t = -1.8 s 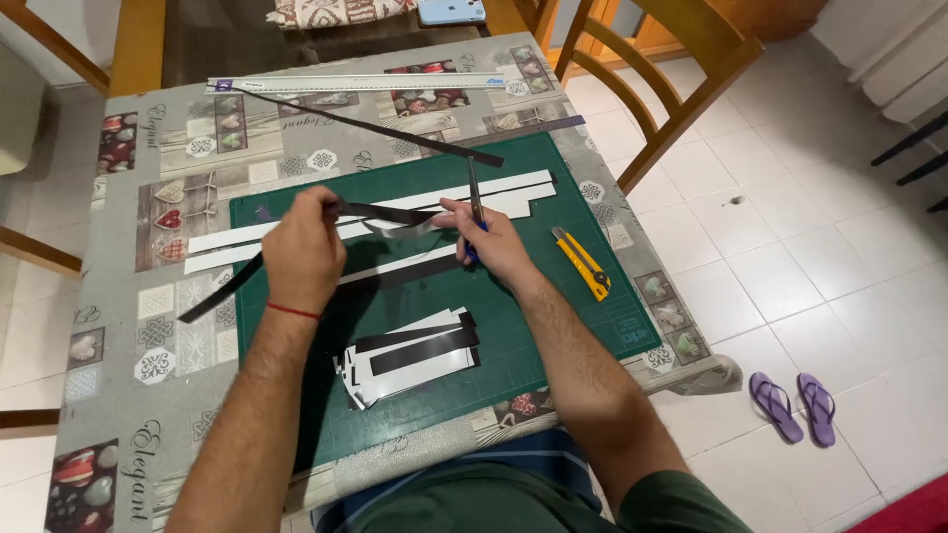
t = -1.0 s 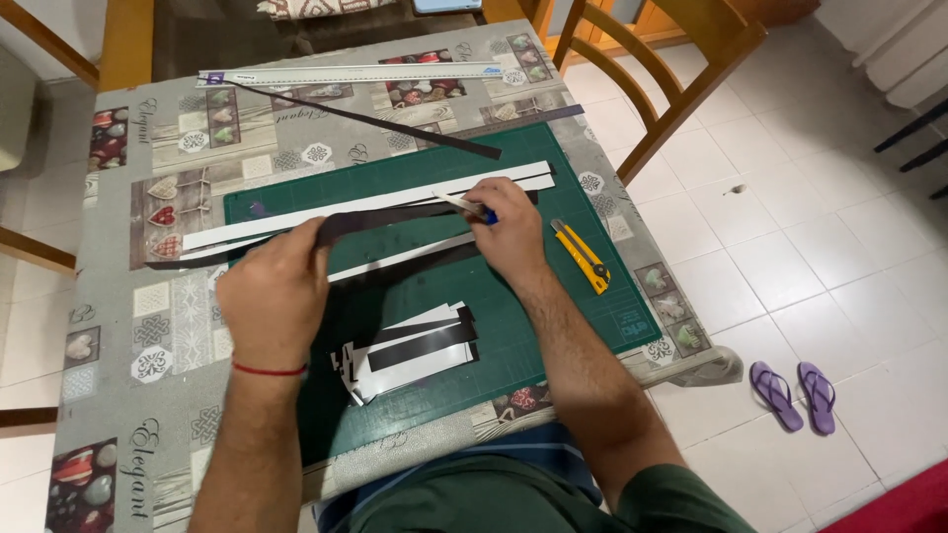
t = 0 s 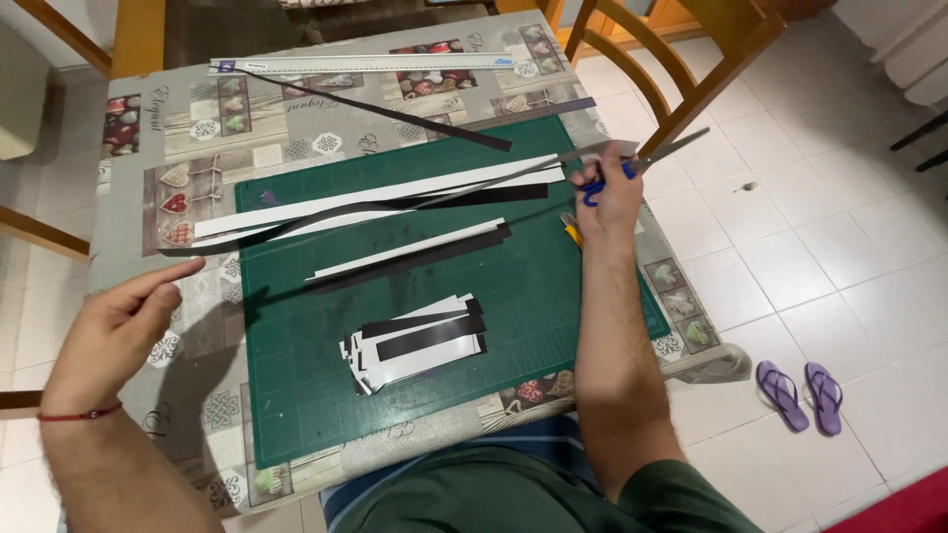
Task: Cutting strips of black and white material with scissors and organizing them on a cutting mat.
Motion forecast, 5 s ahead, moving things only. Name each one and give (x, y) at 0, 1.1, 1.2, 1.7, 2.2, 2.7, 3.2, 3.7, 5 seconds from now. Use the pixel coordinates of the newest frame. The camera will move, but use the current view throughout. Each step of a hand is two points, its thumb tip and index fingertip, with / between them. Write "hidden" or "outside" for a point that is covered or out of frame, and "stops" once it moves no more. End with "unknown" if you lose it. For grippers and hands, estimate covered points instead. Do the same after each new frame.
blue-handled scissors: (634, 166) (648, 169) (641, 168) (454, 274) (442, 284) (453, 256) (467, 243) (488, 201) (463, 224)
black and white strip: (400, 204) (422, 225) (415, 237) (412, 211) (415, 209) (440, 205) (360, 234) (352, 220) (300, 247)
left hand: (174, 287)/(198, 264) (218, 219)/(231, 243) (215, 224)/(237, 227) (396, 255)/(408, 234) (402, 260)/(411, 240) (386, 261)/(401, 247) (253, 239)/(266, 223) (237, 238)/(245, 225) (390, 256)/(384, 252)
right hand: (606, 147)/(613, 147) (616, 142)/(624, 165) (590, 141)/(607, 159) (408, 256)/(411, 248) (404, 254)/(406, 253) (419, 254)/(423, 241) (465, 252)/(455, 241) (467, 213)/(470, 206) (437, 216)/(415, 225)

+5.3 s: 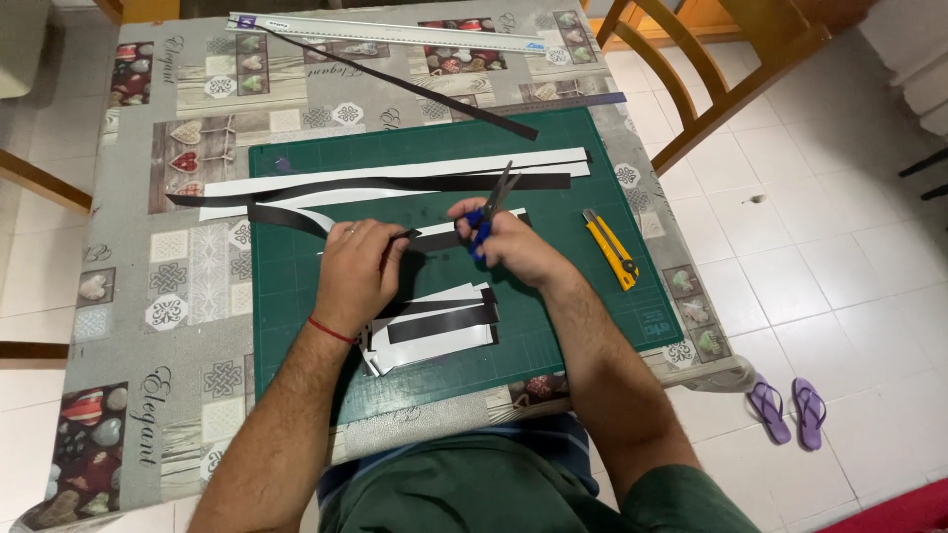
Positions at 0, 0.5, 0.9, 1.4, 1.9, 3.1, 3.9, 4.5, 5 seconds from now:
blue-handled scissors: (487, 212) (434, 254) (426, 265) (420, 265) (415, 257) (540, 175) (527, 164) (491, 181) (553, 176)
black and white strip: (314, 222) (275, 231) (245, 244) (243, 244) (232, 259) (408, 240) (463, 246) stops
black and white strip: (370, 182) (370, 182) (370, 182) (370, 182) (370, 182) (370, 182) (367, 191) (436, 200) (488, 222)
left hand: (406, 238)/(403, 236) (351, 218)/(369, 231) (329, 210)/(351, 231) (339, 213)/(362, 234) (368, 222)/(386, 245) (387, 249)/(381, 247) (408, 213)/(405, 185) (467, 203)/(460, 211) (472, 230)/(484, 206)
right hand: (481, 264)/(451, 214) (457, 296)/(423, 275) (461, 292)/(422, 294) (452, 296)/(418, 295) (438, 284)/(408, 278) (518, 209)/(530, 187) (503, 198)/(528, 174) (475, 218)/(490, 171) (519, 238)/(514, 186)

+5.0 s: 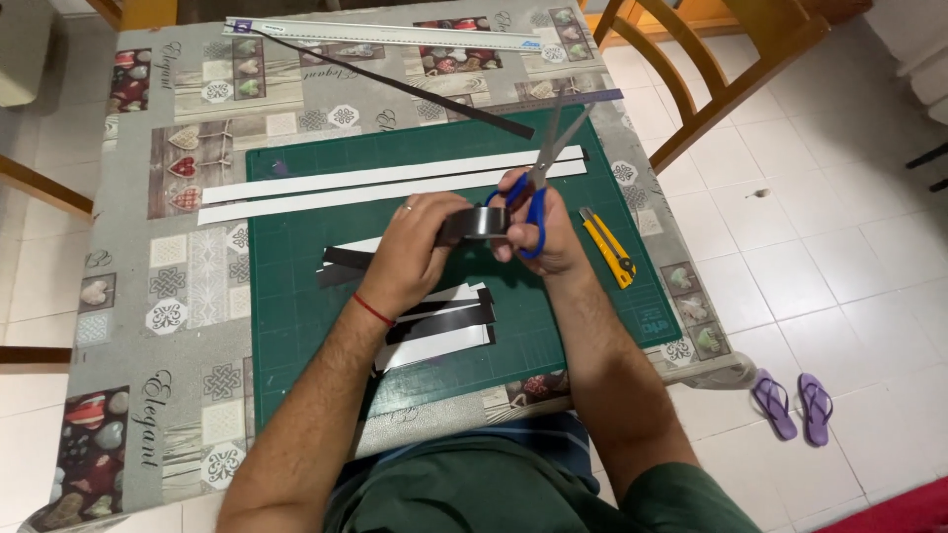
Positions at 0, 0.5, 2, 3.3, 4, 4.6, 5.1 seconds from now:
blue-handled scissors: (538, 175) (508, 193) (570, 154) (569, 148) (565, 150) (574, 147) (545, 157)
black and white strip: (471, 222) (451, 238) (449, 218) (428, 189) (421, 181) (413, 180) (402, 182)
left hand: (458, 230)/(470, 206) (443, 237)/(439, 223) (396, 250)/(393, 234) (327, 197)/(325, 183) (323, 184)/(311, 167) (301, 179)/(295, 167) (288, 183)/(281, 172)
right hand: (505, 238)/(500, 186) (487, 255)/(477, 202) (519, 183)/(548, 156) (526, 176)/(560, 138) (525, 177)/(555, 141) (530, 175)/(564, 136) (510, 188)/(546, 143)

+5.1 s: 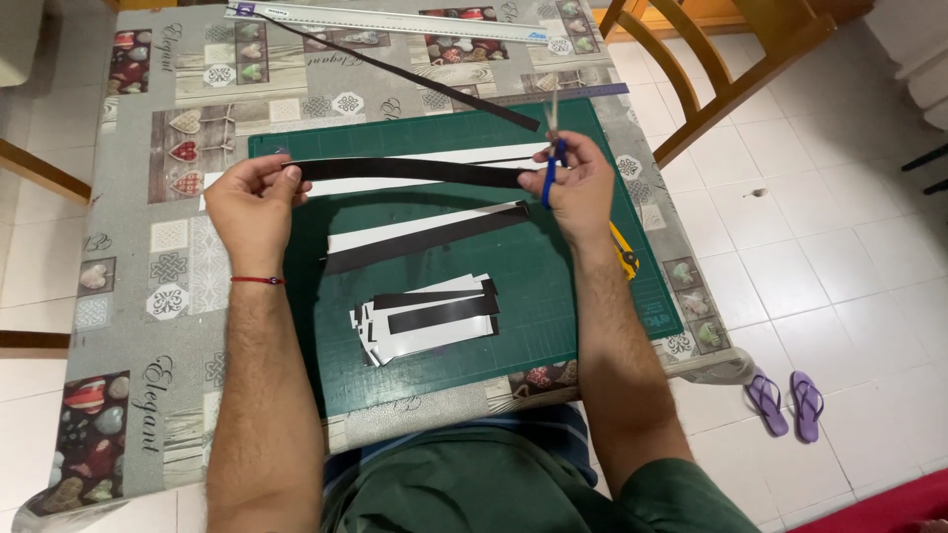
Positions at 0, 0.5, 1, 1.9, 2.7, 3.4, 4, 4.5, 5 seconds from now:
blue-handled scissors: (552, 148) (462, 194) (469, 196) (458, 194) (458, 229) (450, 236) (452, 232) (450, 225) (446, 222)
black and white strip: (412, 169) (359, 205) (351, 238) (359, 259) (370, 187) (370, 181) (389, 185) (386, 186) (405, 192)
left hand: (293, 169)/(287, 158) (449, 239)/(452, 220) (463, 244)/(417, 218) (444, 225)/(426, 223) (383, 183)/(390, 186) (383, 183)/(393, 183) (381, 183)/(402, 195) (393, 182)/(405, 192) (410, 189)/(420, 202)
right hand: (517, 179)/(555, 134) (444, 231)/(462, 182) (438, 230)/(466, 176) (450, 232)/(471, 154) (494, 268)/(438, 257) (481, 267)/(438, 266) (482, 254)/(441, 260) (489, 245)/(439, 253) (480, 248)/(433, 246)

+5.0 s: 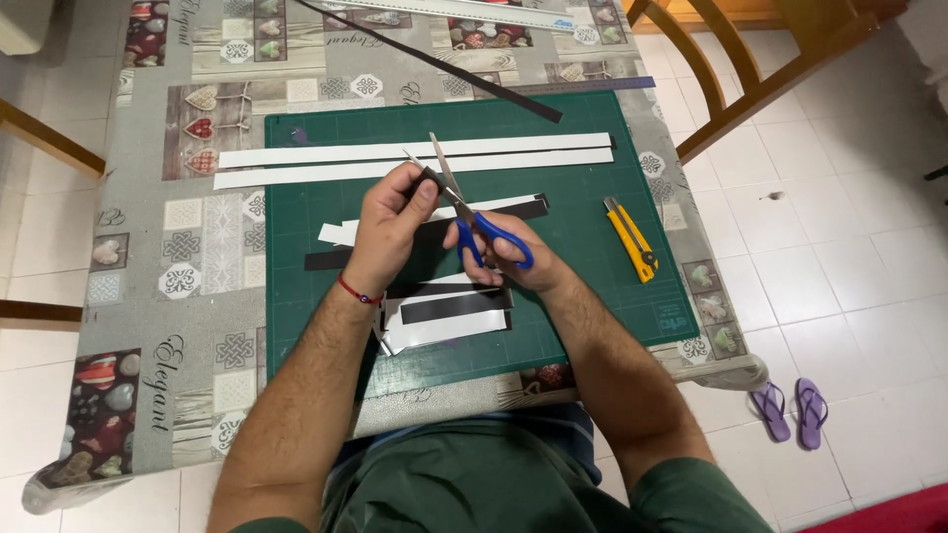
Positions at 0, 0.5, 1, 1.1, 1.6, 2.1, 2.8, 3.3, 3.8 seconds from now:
blue-handled scissors: (465, 213) (475, 218) (538, 177) (549, 177) (579, 150) (568, 154) (535, 162) (537, 146) (536, 151)
black and white strip: (427, 181) (420, 179) (364, 243) (376, 234) (480, 203) (452, 228) stops
black and white strip: (412, 166) (412, 166) (412, 166) (412, 166) (412, 166) (412, 166) (412, 193) (417, 137) (390, 152)
black and white strip: hidden hidden hidden hidden hidden hidden (417, 193) (425, 148) (414, 152)
left hand: (430, 178)/(440, 192) (426, 176)/(434, 191) (447, 196)/(459, 193) (459, 210)/(466, 190) (436, 225)/(437, 199) (406, 200)/(393, 173) (388, 195)/(381, 193) (376, 168)/(374, 161) (348, 161)/(351, 155)
right hand: (500, 241)/(450, 238) (485, 248)/(453, 246) (478, 236)/(489, 188) (477, 221)/(497, 179) (525, 182)/(547, 165) (538, 188)/(560, 165) (533, 193)/(542, 167) (530, 185)/(539, 147) (513, 185)/(528, 160)

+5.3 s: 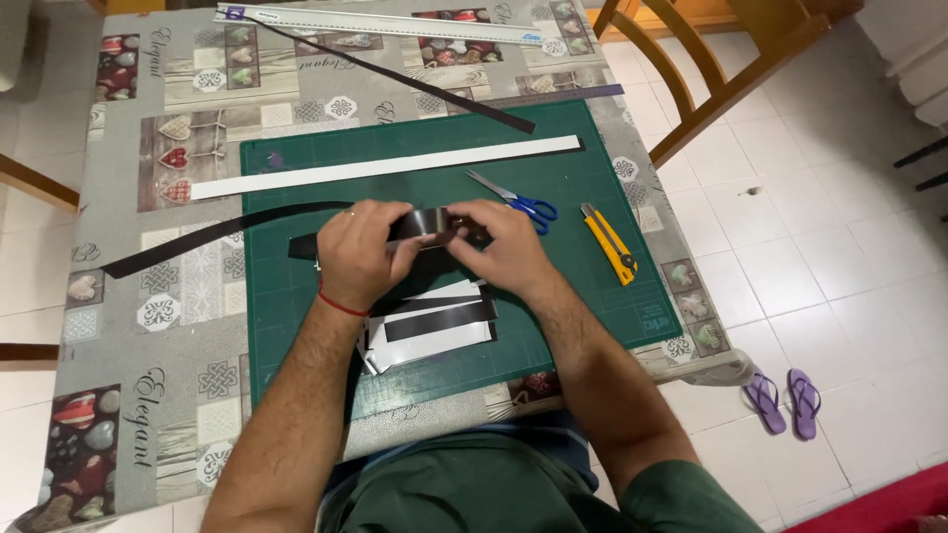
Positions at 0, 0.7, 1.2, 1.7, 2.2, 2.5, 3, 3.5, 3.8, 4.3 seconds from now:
black and white strip: (419, 222) (396, 187) (420, 160) (449, 178) (458, 188) (467, 203) (448, 170) (459, 193) (457, 185) (446, 238)
left hand: (426, 239)/(408, 204) (372, 201)/(343, 177) (271, 161)/(272, 150) (364, 206)/(335, 202) (293, 198)/(271, 202) (275, 178)/(265, 178) (204, 166)/(193, 152) (226, 161)/(223, 161) (316, 168)/(316, 163) (180, 174)/(206, 147)
right hand: (448, 241)/(442, 211) (500, 189)/(487, 185) (551, 158)/(556, 154) (662, 141)/(648, 135) (720, 156)/(710, 148) (738, 164)/(706, 151) (706, 149)/(701, 150) (705, 145)/(688, 102) (608, 152)/(590, 114) (707, 157)/(685, 156)

